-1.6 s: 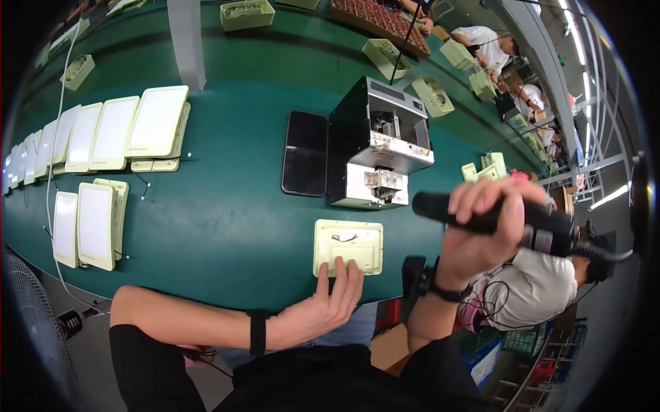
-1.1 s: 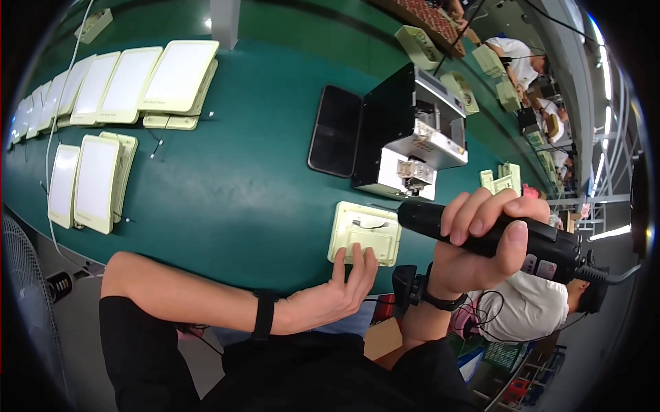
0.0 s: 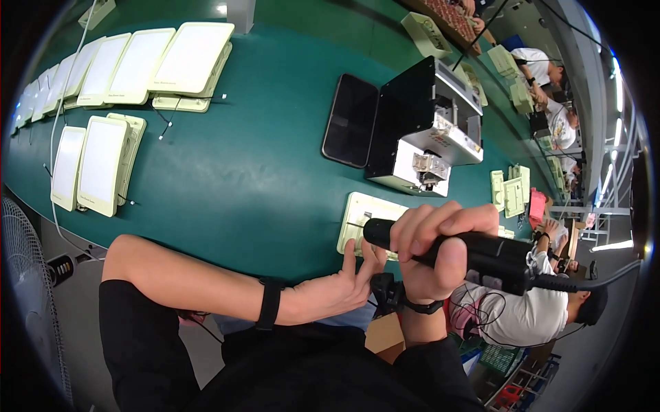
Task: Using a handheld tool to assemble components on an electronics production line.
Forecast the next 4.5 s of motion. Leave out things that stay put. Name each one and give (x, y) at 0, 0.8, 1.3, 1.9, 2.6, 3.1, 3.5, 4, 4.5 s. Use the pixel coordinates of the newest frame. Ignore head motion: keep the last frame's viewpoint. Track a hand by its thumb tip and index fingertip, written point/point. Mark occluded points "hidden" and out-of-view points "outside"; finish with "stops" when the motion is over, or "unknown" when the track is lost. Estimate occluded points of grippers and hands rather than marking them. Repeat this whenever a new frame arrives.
black electric screwdriver: (454, 250) (508, 299) (476, 273) (533, 258) (465, 292) (455, 279) (473, 409) (499, 396) (534, 356)
pale green lamp housing: (371, 225) (388, 229) (388, 222) (394, 228) (382, 228) (386, 224) (395, 285) (166, 290) (178, 287)
left hand: (353, 284)/(361, 257) (363, 287)/(356, 277) (367, 275)/(358, 269) (374, 274)/(387, 249) (346, 232)/(357, 215) (344, 238)/(368, 198) (359, 311)/(364, 266) (211, 338)/(147, 308) (226, 303)/(195, 267)
right hand: (454, 252)/(453, 229) (530, 291)/(526, 275) (489, 270)/(485, 259) (558, 254)/(554, 240) (482, 296)/(481, 270) (462, 280)/(461, 264) outside/(488, 394) (511, 398)/(508, 379) (536, 364)/(531, 346)

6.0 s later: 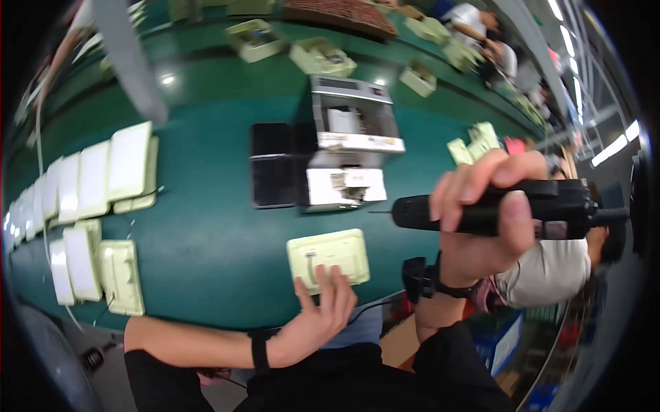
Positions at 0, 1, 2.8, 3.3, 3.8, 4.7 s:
black electric screwdriver: (495, 211) (390, 212) (324, 244) (324, 244) (342, 263) (423, 251)
left hand: (332, 300)/(335, 275) (321, 293)/(320, 276) (316, 307)/(316, 285) (317, 306)/(313, 285) (316, 308)/(313, 287) (321, 298)/(322, 277)
right hand: (505, 198)/(503, 171) (380, 199)/(384, 188) (303, 233)/(313, 213) (300, 229)/(315, 216) (341, 244)/(346, 225) (423, 231)/(422, 226)

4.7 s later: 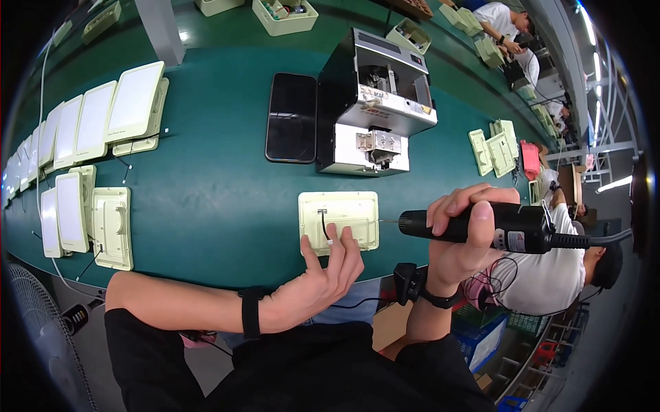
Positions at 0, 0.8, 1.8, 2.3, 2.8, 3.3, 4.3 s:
black electric screwdriver: (476, 226) (507, 201) (427, 193) (328, 238) (318, 245) (398, 262) (453, 260)
pale green lamp housing: (338, 221) (348, 221) (335, 222) (334, 220) (334, 216) (336, 216) (348, 206)
left hand: (335, 265)/(340, 242) (331, 276)/(351, 244) (314, 275)/(326, 246) (313, 278)/(318, 249) (310, 278)/(310, 252) (319, 278)/(330, 248) (340, 266)/(332, 253)
right hand: (483, 202)/(477, 199) (537, 172)/(521, 161) (479, 164)/(454, 150) (332, 232)/(340, 202) (304, 235)/(326, 208) (443, 258)/(439, 221) (461, 256)/(463, 239)

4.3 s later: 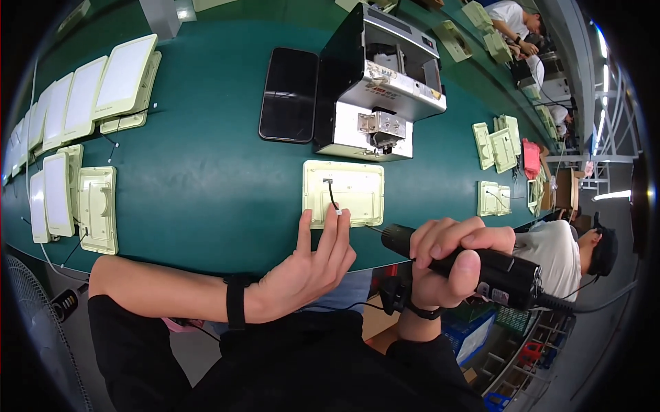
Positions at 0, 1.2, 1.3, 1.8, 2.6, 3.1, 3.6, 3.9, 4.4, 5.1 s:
black electric screwdriver: (464, 261) (418, 295) (407, 295) (390, 307) (492, 398) (493, 402) (486, 411) (483, 394) (485, 409) outside
pale green lamp housing: (343, 194) (340, 194) (342, 196) (338, 193) (178, 258) (106, 246) stops
left hand: (333, 259)/(324, 244) (262, 242)/(287, 209) (264, 240)/(287, 209) (277, 246)/(293, 220) (151, 371)/(144, 359) (72, 331)/(63, 328) (25, 258)/(22, 251) unknown
right hand: (474, 257)/(475, 237) (455, 286)/(458, 242) (429, 294)/(435, 251) (388, 313)/(403, 277) (522, 395)/(515, 381) (520, 397)/(518, 380) (508, 409)/(510, 390) (510, 389)/(507, 372) (508, 405)/(513, 390) outside

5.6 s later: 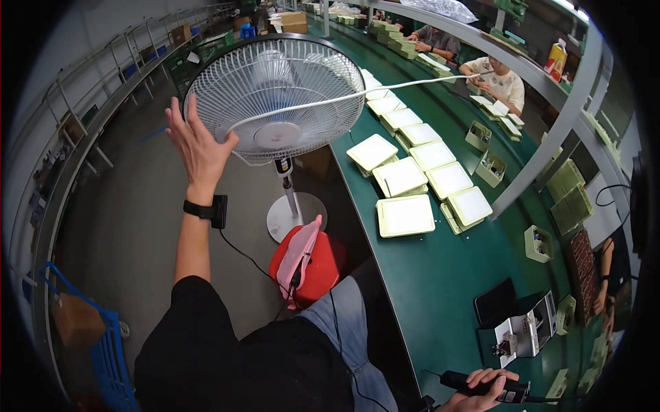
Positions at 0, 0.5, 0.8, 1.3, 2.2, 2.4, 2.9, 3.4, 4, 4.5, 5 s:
black electric screwdriver: (485, 387) (492, 369) (492, 370) (491, 363) (492, 356) (497, 354) (507, 350) (512, 339) (510, 355) (510, 374) (509, 375)
pale green lamp housing: (405, 216) (405, 216) (405, 216) (405, 216) (405, 216) (405, 216) (405, 216) (405, 216) (420, 206) (417, 198) (420, 192)
white power cord: (335, 99) (351, 97) (364, 76) (381, 60) (388, 44) (393, 46) (398, 48) (436, 101) stops
pedestal fan: (274, 101) (309, 98) (327, 99) (337, 95) (325, 95) (332, 97) (347, 97) (344, 108) stops
left hand: (226, 125)/(201, 101) (244, 117)/(228, 80) (260, 86)/(261, 71) (312, 39)/(304, 37) (297, 53)/(294, 51) (299, 56)/(303, 58) (290, 66)/(294, 62) (269, 215)/(262, 211) (427, 220)/(436, 190) (414, 188)/(408, 163) (404, 181)/(398, 160)
right hand: (505, 375)/(506, 375) (512, 357)/(509, 354) (511, 359)/(511, 351) (509, 350)/(511, 341) (507, 343)/(512, 333) (512, 341)/(513, 334) (520, 337)/(516, 336) (522, 332)/(519, 333) (518, 350)/(516, 354) (520, 366)/(517, 368) (521, 368)/(520, 370)

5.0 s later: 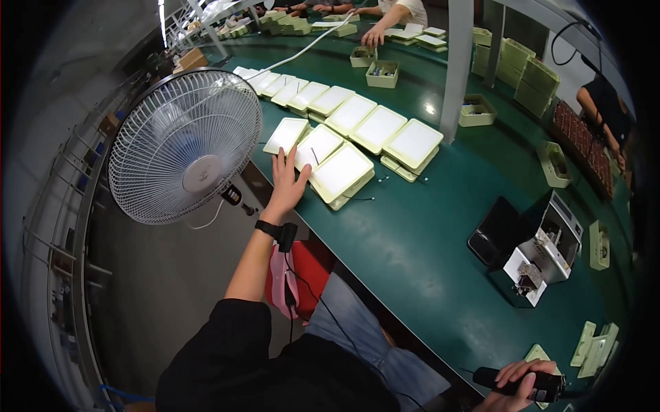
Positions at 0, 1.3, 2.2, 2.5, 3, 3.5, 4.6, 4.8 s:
black electric screwdriver: (519, 383) (510, 402) (550, 397) hidden (580, 266) (523, 238) (501, 231) (504, 233)
pale green lamp housing: (537, 356) (537, 356) (537, 356) (545, 348) (480, 294) (467, 280) stops
left hand: (308, 168)/(294, 149) (289, 172)/(285, 158) (472, 328)/(494, 317) (515, 380)/(540, 366) (459, 320)/(478, 305) (451, 302)/(458, 290) (448, 297)/(466, 286) (451, 297)/(464, 284)
right hand: (535, 372)/(536, 368) outside/(540, 404) (546, 399)/(551, 393) unknown

